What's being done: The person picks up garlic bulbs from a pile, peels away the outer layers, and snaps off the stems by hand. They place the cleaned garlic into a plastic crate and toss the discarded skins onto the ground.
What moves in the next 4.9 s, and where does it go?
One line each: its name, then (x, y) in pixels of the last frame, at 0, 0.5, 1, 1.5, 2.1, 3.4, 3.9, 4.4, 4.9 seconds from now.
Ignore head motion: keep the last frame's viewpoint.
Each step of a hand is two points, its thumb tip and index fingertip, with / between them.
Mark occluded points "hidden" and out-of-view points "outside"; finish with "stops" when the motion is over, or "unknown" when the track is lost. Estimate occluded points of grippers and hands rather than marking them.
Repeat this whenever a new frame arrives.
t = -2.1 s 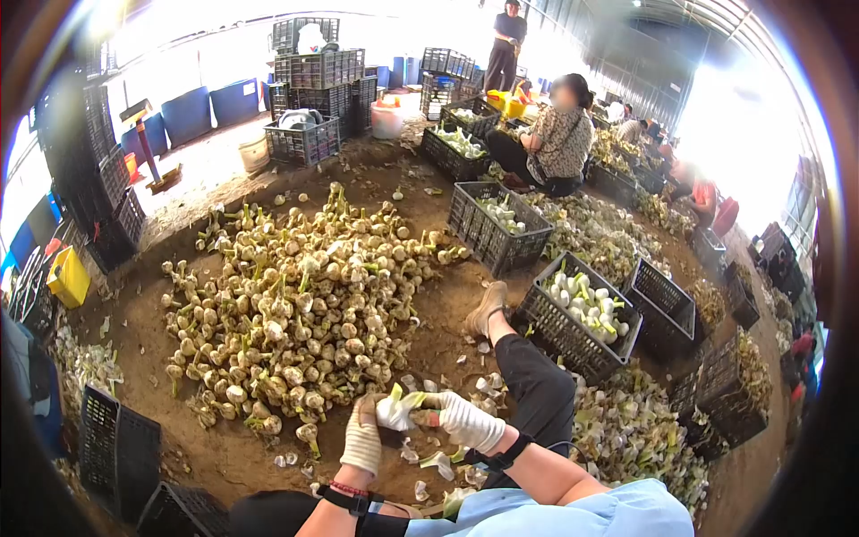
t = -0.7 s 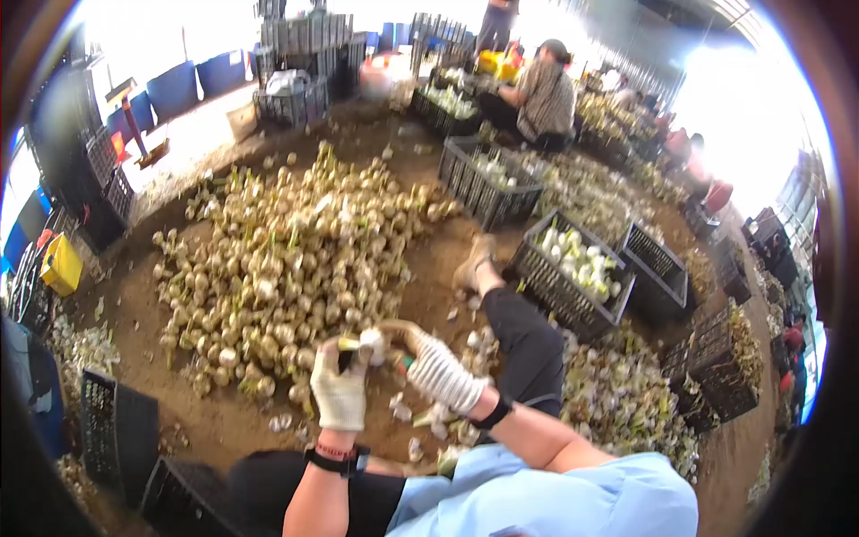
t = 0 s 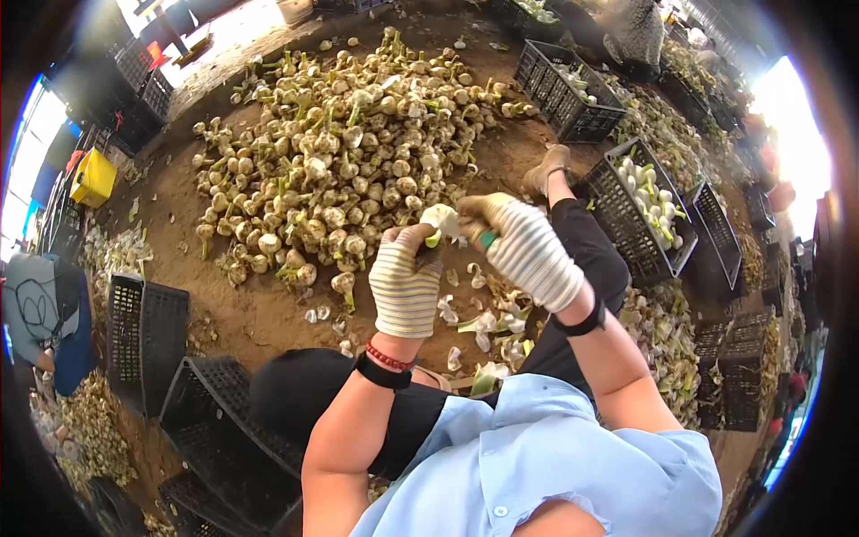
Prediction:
garlic bulb with thin green stem: (439, 222) (458, 244) (481, 237) (588, 60) hidden hidden hidden hidden hidden
garlic bulb with long green stem: hidden hidden hidden hidden hidden (433, 228) (426, 237) (417, 235) (441, 241)
small knife with green handle: (483, 239) (492, 236) (507, 254) hidden hidden hidden hidden (476, 244) (495, 267)
left hand: (435, 251)/(429, 230) (441, 259)/(441, 243) (456, 244)/(445, 221) (412, 229)/(401, 222) (357, 228)/(351, 228) (442, 257)/(414, 215) (443, 258)/(410, 219) (391, 229)/(392, 216) (415, 223)/(411, 225)
right hand: (471, 230)/(466, 207) (491, 220)/(493, 212) (485, 255)/(472, 217) (551, 98)/(549, 101) (343, 144)/(354, 125) (488, 218)/(466, 206) (444, 221)/(432, 210) (458, 238)/(449, 235) (478, 257)/(463, 252)

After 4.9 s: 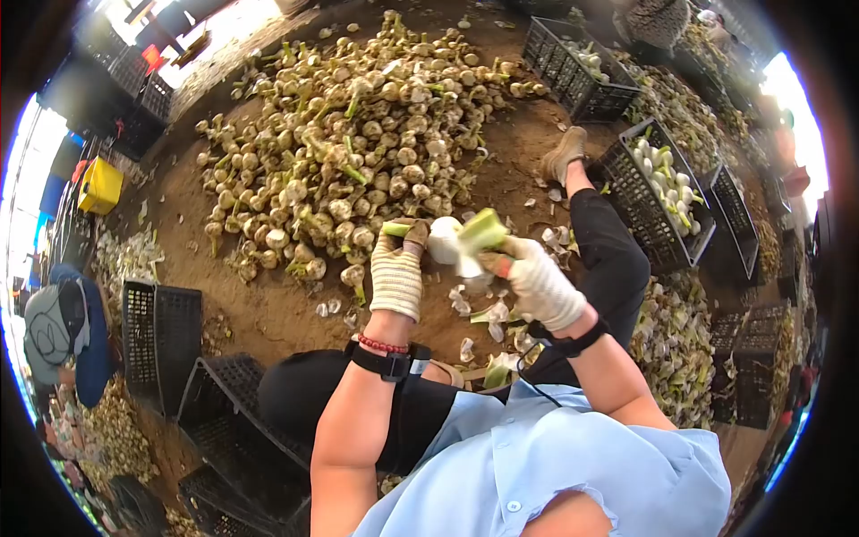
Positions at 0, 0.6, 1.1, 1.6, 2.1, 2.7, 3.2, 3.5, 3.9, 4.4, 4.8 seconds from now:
garlic bulb with long green stem: (444, 239) (427, 220) (442, 229) (460, 217) (674, 165) hidden hidden hidden hidden hidden hidden
large garlic bulb with thick stem: (334, 156) (334, 156) (334, 156) hidden hidden (320, 145) (348, 150) (363, 213) (409, 226) (450, 223) (457, 220)
small knife with green handle: (502, 267) (451, 242) (516, 247) (515, 270) hidden hidden hidden hidden hidden hidden hidden
left hand: (416, 220)/(413, 222) (433, 247)/(425, 230) (418, 252)/(408, 244) (429, 235)/(422, 224) (447, 234)/(432, 206) (348, 234)/(341, 226) (329, 235)/(311, 220) (402, 244)/(368, 200) (429, 253)/(416, 215) (448, 243)/(450, 216) (458, 249)/(435, 210)
right hand: (483, 257)/(468, 251) (456, 230)/(453, 207) (515, 237)/(506, 212) (503, 264)/(495, 223) (667, 170)/(657, 160) (360, 166)/(338, 157) (365, 165)/(355, 147) (407, 206)/(389, 198) (446, 199)/(420, 206) (460, 214)/(466, 225) (470, 215)/(466, 217)

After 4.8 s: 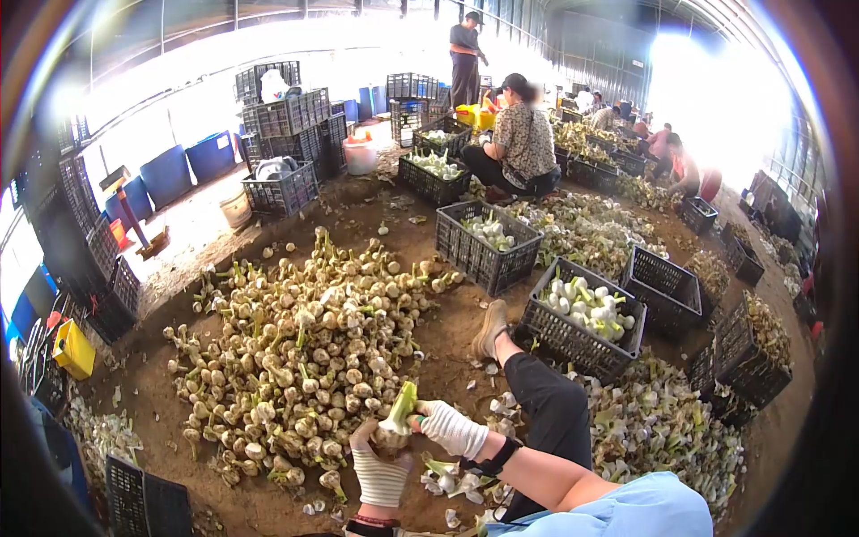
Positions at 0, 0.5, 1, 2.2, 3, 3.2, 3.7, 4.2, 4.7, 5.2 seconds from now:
large garlic bulb with thick stem: (391, 434) (394, 441) (368, 435) (385, 422) (580, 312) hidden hidden hidden hidden hidden
small garlic bulb with short stem: hidden hidden hidden hidden hidden hidden (391, 413) (376, 429) (381, 445) (386, 450)
left hand: (404, 448)/(379, 426) (386, 436)/(373, 428) (345, 434)/(339, 433) (351, 446)/(347, 432) (353, 433)/(350, 418) (338, 434)/(337, 424) (337, 442)/(335, 436) (378, 446)/(358, 426) (390, 456)/(373, 439) (400, 455)/(383, 445)
right hand: (406, 423)/(405, 423) (404, 446)/(397, 434) (443, 406)/(444, 399) (456, 435)/(445, 415) (566, 319)/(561, 319) (455, 393)/(455, 385) (386, 412)/(394, 404) (386, 413)/(372, 427) (399, 431)/(382, 430) (402, 440)/(392, 433)

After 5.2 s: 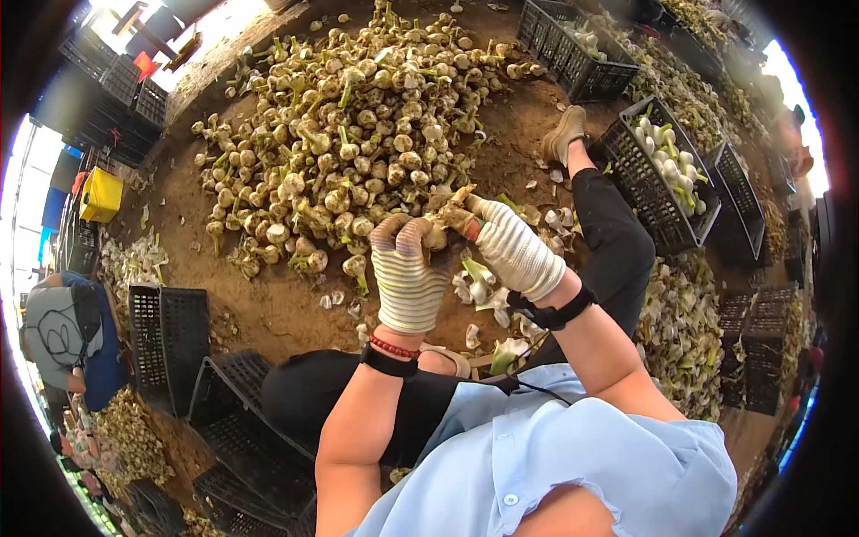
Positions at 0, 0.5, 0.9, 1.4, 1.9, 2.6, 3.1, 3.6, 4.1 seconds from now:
small garlic bulb with short stem: (432, 232) (424, 229) (436, 234) (445, 233) (421, 219) (387, 225) (366, 255) (384, 257) (406, 267)
small garlic bulb with slender stem: hidden hidden hidden hidden hidden (405, 170) (409, 161) (392, 215) (422, 236)
small knife with green handle: hidden hidden (486, 232) (476, 263) (501, 251) (447, 236) hidden hidden hidden
left hand: (447, 245)/(430, 223) (435, 243)/(409, 219) (455, 251)/(425, 221) (418, 224)/(418, 218) (390, 219)/(395, 220) (355, 227)/(368, 233) (356, 223)/(358, 227) (411, 231)/(393, 209) (419, 261)/(413, 223)
right hand: (456, 222)/(443, 210) (460, 208)/(440, 210) (466, 236)/(449, 223) (473, 257)/(454, 238) (491, 249)/(483, 216) (433, 229)/(424, 212) (419, 183)/(421, 166) (424, 208)/(411, 201) (431, 215)/(422, 205)

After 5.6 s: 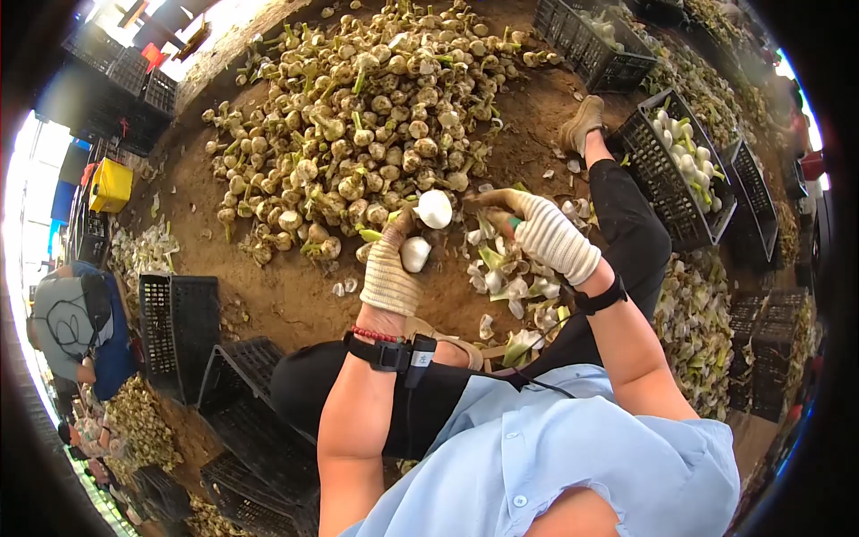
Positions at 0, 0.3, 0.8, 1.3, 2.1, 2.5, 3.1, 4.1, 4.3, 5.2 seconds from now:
small garlic bulb with short stem: (413, 252) (419, 244) (426, 244) (424, 247) (419, 249) (419, 249) (426, 235) (434, 237) (438, 236) (435, 230)
small garlic bulb with slender stem: (434, 208) (448, 199) (449, 203) (446, 200) (441, 200) (448, 204) (459, 192) (466, 196) (470, 197) (462, 195)
small knife with green handle: (513, 223) (508, 218) (479, 223) (478, 229) (478, 223) (472, 220) (489, 221) (498, 203) (510, 198) hidden
left hand: (404, 212)/(413, 209) (437, 219)/(430, 203) (441, 229)/(438, 207) (439, 231)/(441, 209) (435, 231)/(440, 217) (440, 234)/(441, 224) (448, 216)/(446, 205) (453, 229)/(460, 218) (458, 228)/(465, 218) (433, 206)/(426, 196)
right hand: (495, 218)/(485, 204) (486, 210)/(479, 202) (475, 207)/(475, 196) (469, 217)/(469, 197) (467, 211)/(465, 193) (478, 206)/(478, 197) (486, 206)/(476, 184) (482, 195)/(484, 197) (488, 194)/(485, 198) (503, 210)/(494, 184)

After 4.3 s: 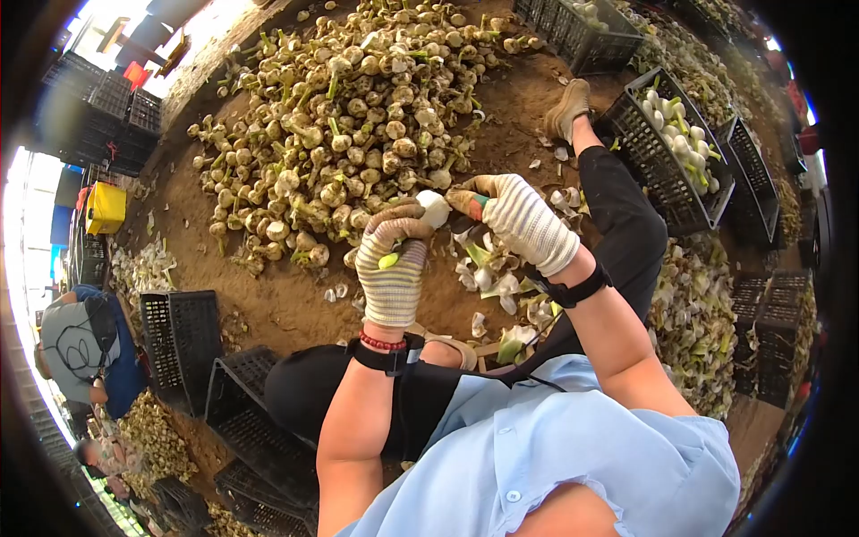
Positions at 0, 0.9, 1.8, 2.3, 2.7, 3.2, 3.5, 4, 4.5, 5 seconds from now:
garlic bulb with straight green stem: hidden hidden hidden (421, 118) (403, 185) (433, 226) (423, 223) (427, 220) (411, 228) (422, 220)
small knife with green handle: (479, 203) hidden hidden hidden hidden hidden (477, 218) (489, 234) (468, 233) (450, 232)
left hand: (424, 240)/(428, 231) (400, 218)/(392, 207) (409, 191)/(397, 181) (370, 210)/(363, 201) (418, 212)/(390, 179) (443, 250)/(421, 214) (446, 248)/(404, 208) (409, 210)/(401, 198) (381, 227)/(379, 220) (418, 247)/(414, 228)
right hand: (454, 202)/(453, 205) (477, 213)/(467, 186) (523, 60)/(513, 66) (416, 115)/(425, 108) (428, 173)/(409, 173) (442, 211)/(430, 192) (460, 216)/(446, 198) (458, 240)/(445, 234) (507, 216)/(502, 203) (451, 216)/(453, 204)

